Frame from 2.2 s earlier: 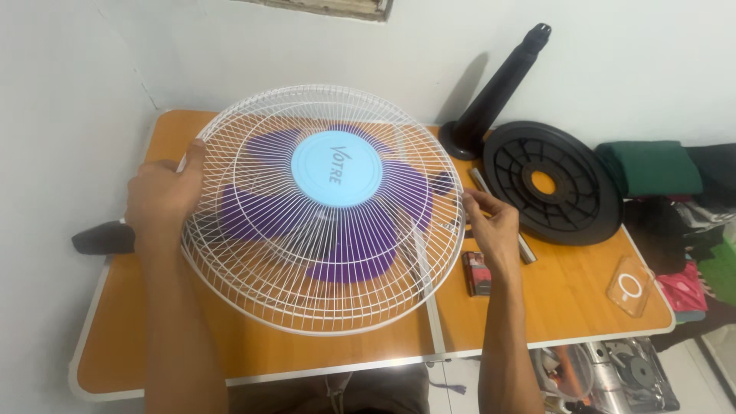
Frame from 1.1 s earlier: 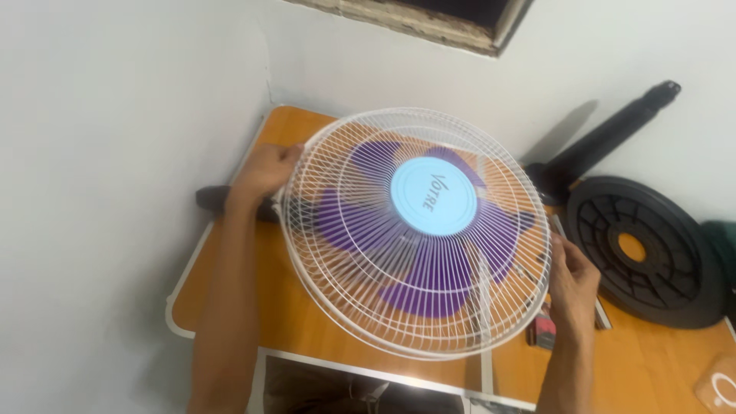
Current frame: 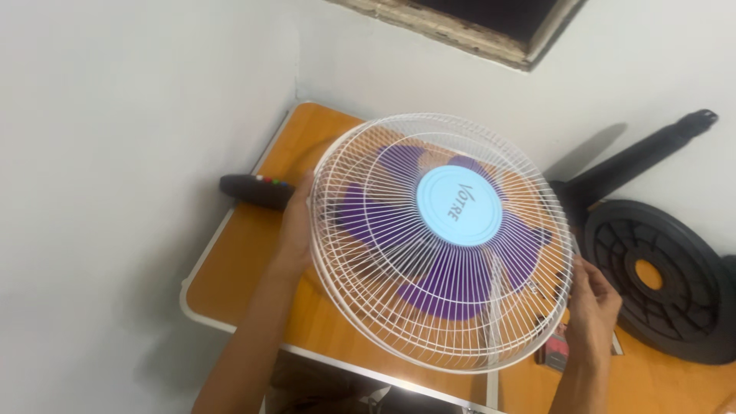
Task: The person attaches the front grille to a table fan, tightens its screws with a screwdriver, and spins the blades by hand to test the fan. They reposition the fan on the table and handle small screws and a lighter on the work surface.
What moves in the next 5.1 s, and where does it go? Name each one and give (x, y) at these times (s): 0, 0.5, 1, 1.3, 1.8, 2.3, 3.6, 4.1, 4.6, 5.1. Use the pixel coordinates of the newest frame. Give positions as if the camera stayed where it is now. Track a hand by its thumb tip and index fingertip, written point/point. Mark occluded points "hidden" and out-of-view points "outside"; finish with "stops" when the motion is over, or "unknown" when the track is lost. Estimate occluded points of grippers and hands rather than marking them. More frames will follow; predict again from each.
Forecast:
white wire front grille with blue badge: (452, 222) (447, 230) (429, 231) (428, 230) (429, 224) (421, 220) (419, 222) (430, 228) (433, 227) (427, 216)
fan head with purple blades and black neck: (420, 232) (417, 239) (405, 241) (404, 242) (404, 235) (399, 237) (397, 234) (406, 229) (410, 229) (410, 202)
white plastic grille rim ring: (440, 244) (435, 249) (414, 244) (414, 250) (417, 243) (405, 233) (402, 223) (419, 230) (419, 227) (427, 194)
left hand: (308, 175)/(339, 176) (301, 175)/(331, 179) (294, 178)/(313, 173) (297, 176)/(317, 175) (302, 171)/(315, 172) (288, 173)/(298, 170) (274, 172)/(285, 171) (302, 167)/(316, 159) (305, 162)/(322, 148) (302, 156)/(317, 140)
right hand: (578, 263)/(570, 259) (576, 268)/(573, 270) (568, 263)/(564, 262) (561, 255)/(559, 244) (551, 246)/(548, 241) (553, 254)/(553, 246) (565, 255)/(558, 247) (566, 241)/(555, 238) (563, 244)/(559, 238) (554, 247)/(566, 232)

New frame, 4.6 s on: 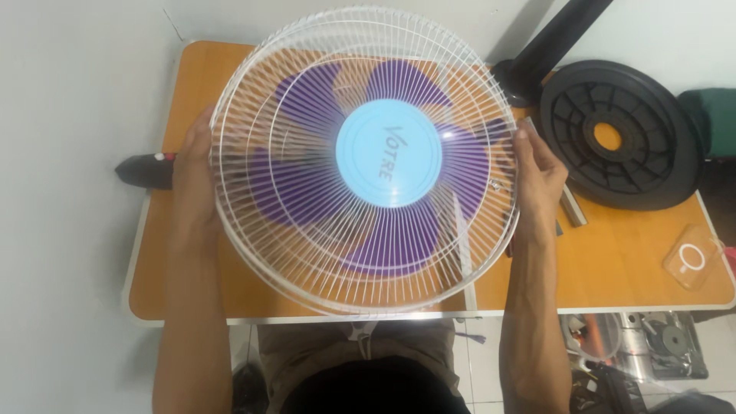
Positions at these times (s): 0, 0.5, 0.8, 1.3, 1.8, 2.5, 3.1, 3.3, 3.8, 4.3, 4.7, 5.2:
white wire front grille with blue badge: (379, 156) (371, 145) (369, 150) (363, 157) (368, 159) (370, 155) (372, 153) (372, 153) (371, 152) (372, 151) (372, 151) (364, 151)
fan head with purple blades and black neck: (351, 169) (345, 137) (345, 141) (347, 133) stops
white plastic grille rim ring: (365, 161) (364, 120) (363, 128) (358, 127) (364, 125) (366, 122) (368, 131) (370, 131) (370, 132) (370, 125) (370, 132) (359, 123)
left hand: (205, 125)/(223, 100) (203, 117)/(216, 91) (205, 127)/(225, 109) (198, 123)/(212, 97) (204, 122)/(216, 102) (208, 125)/(215, 108) (219, 109)/(219, 97) (220, 108)/(220, 95) (220, 110)/(219, 98) (218, 103)/(216, 85) (224, 110)/(223, 98) (214, 144)/(227, 141)
right hand: (520, 135)/(517, 129) (513, 140)/(523, 119) (522, 142)/(519, 124) (520, 145)/(520, 128) (515, 144)/(530, 124) (512, 143)/(524, 127) (503, 134)/(511, 118) (503, 133)/(513, 116) (504, 131)/(515, 116) (505, 129)/(516, 113) (504, 134)/(514, 117) (506, 163)/(503, 155)

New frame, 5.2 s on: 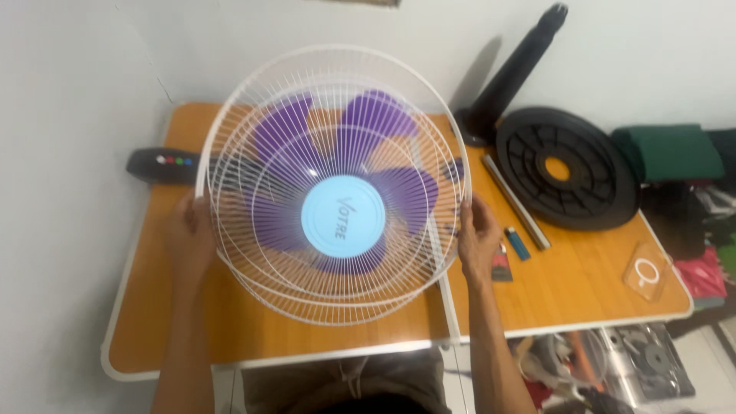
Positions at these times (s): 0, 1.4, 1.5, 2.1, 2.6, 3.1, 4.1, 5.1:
white wire front grille with blue badge: (339, 200) (350, 131) (350, 141) (350, 158) (351, 162) stops
fan head with purple blades and black neck: (320, 185) (326, 148) (326, 153) (325, 156) stops
white plastic grille rim ring: (333, 176) (347, 136) (348, 145) (347, 145) (340, 155) (340, 172) (354, 192) (345, 213)
screwdriver with red and black handle: hidden (431, 251) (431, 251) (431, 251) (431, 251) (437, 247) (488, 150) (226, 313)
left hand: (200, 201)/(212, 197) (228, 157)/(239, 143) (226, 163)/(237, 148) (239, 198)/(230, 174) (223, 211)/(226, 195) (229, 213)/(239, 201) (234, 189)/(238, 176) (225, 201)/(236, 197)
right hand: (467, 205)/(464, 198) (476, 151)/(457, 156) (475, 160)/(456, 166) (475, 162)/(453, 162) (444, 213)/(441, 201) (431, 244)/(436, 239) (479, 186)/(480, 177) (272, 276)/(260, 274)

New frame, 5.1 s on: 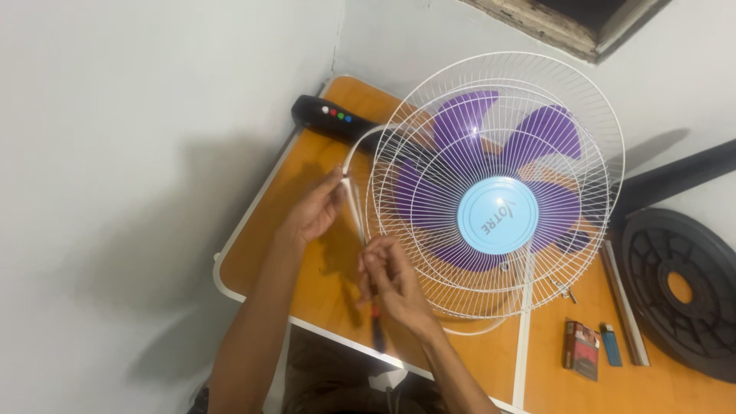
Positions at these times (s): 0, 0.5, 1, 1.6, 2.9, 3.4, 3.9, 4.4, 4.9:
white plastic grille rim ring: (443, 230) (465, 217) (460, 209) (459, 213) (463, 206) (459, 208) (463, 202) stops
screwdriver with red and black handle: (369, 282) (413, 290) (406, 256) (415, 276) (406, 272) (393, 275) (415, 247) (423, 239) (434, 238)
left hand: (336, 172)/(345, 172) (375, 168)/(375, 153) (382, 157)/(379, 144) (382, 159)/(376, 144) (376, 170)/(374, 155) (369, 195)/(374, 189) (376, 154)/(379, 156) (367, 163)/(364, 163) (373, 163)/(361, 137)
right hand: (364, 258)/(355, 252) (402, 255)/(400, 233) (395, 238)/(397, 221) (400, 240)/(400, 226) (392, 251)/(397, 244) (380, 252)/(386, 242) (413, 278)/(415, 259) (445, 281)/(453, 275) (457, 271)/(464, 267)

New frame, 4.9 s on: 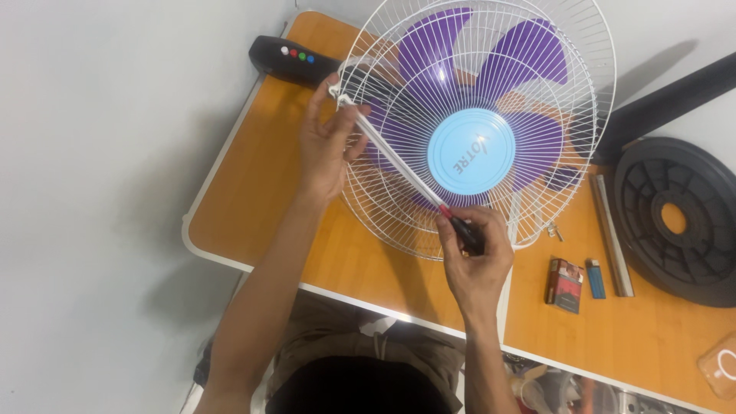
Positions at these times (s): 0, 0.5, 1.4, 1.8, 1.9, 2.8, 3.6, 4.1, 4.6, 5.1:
white plastic grille rim ring: (454, 149) (455, 144) (454, 144) (456, 142) (453, 150) (439, 165) (435, 161) (434, 157) (441, 150) (452, 143)
screwdriver with red and black handle: (419, 185) (415, 190) (415, 192) (420, 219) (417, 251) (435, 272) stops
left hand: (350, 108)/(337, 79) (341, 99)/(339, 80) (327, 98)/(330, 80) (326, 97)/(330, 95) (322, 99)/(326, 97) (310, 132)/(315, 127) (307, 136)/(311, 118) (313, 123)/(319, 113) (319, 116)/(323, 103) (323, 108)/(326, 92)
right hand: (444, 218)/(452, 213) (436, 217)/(437, 211) (433, 219)/(438, 213) (433, 239)/(436, 234) (434, 257)/(435, 251) (504, 273)/(504, 257) (471, 265)/(489, 248) (513, 222)/(521, 210) (533, 213)/(530, 207) (569, 206)/(561, 189)

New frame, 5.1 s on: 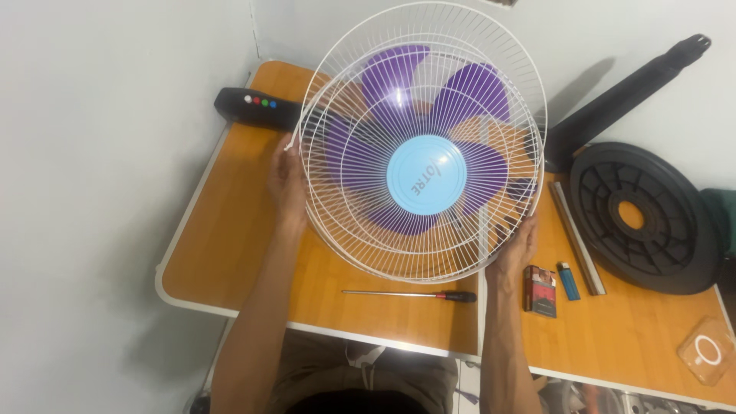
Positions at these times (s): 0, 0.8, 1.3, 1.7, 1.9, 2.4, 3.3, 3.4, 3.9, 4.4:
white wire front grille with blue badge: (425, 153) (426, 157) (431, 156) (422, 202) (428, 188) (421, 197) (426, 204) stops
fan head with purple blades and black neck: (399, 144) (399, 144) (395, 162) (385, 213) (388, 204) (384, 211) (389, 218) stops
white plastic grille rim ring: (416, 170) (414, 161) (410, 189) (399, 228) (399, 221) (399, 227) (401, 233) stops
left hand: (291, 151)/(293, 136) (285, 154)/(289, 136) (274, 170)/(284, 160) (270, 195)/(280, 187) (278, 181)/(286, 171) (284, 173)/(290, 177) (300, 164)/(305, 171) (301, 165)/(303, 170) (305, 168)/(301, 171) (304, 170)/(305, 172)
right hand: (532, 217)/(523, 202) (535, 196)/(520, 181) (542, 224)/(518, 216) (534, 263)/(513, 254) (538, 252)/(512, 239) (533, 265)/(518, 250) (525, 269)/(514, 265) (527, 268)/(516, 267) (534, 268)/(518, 262) (536, 270)/(518, 260)

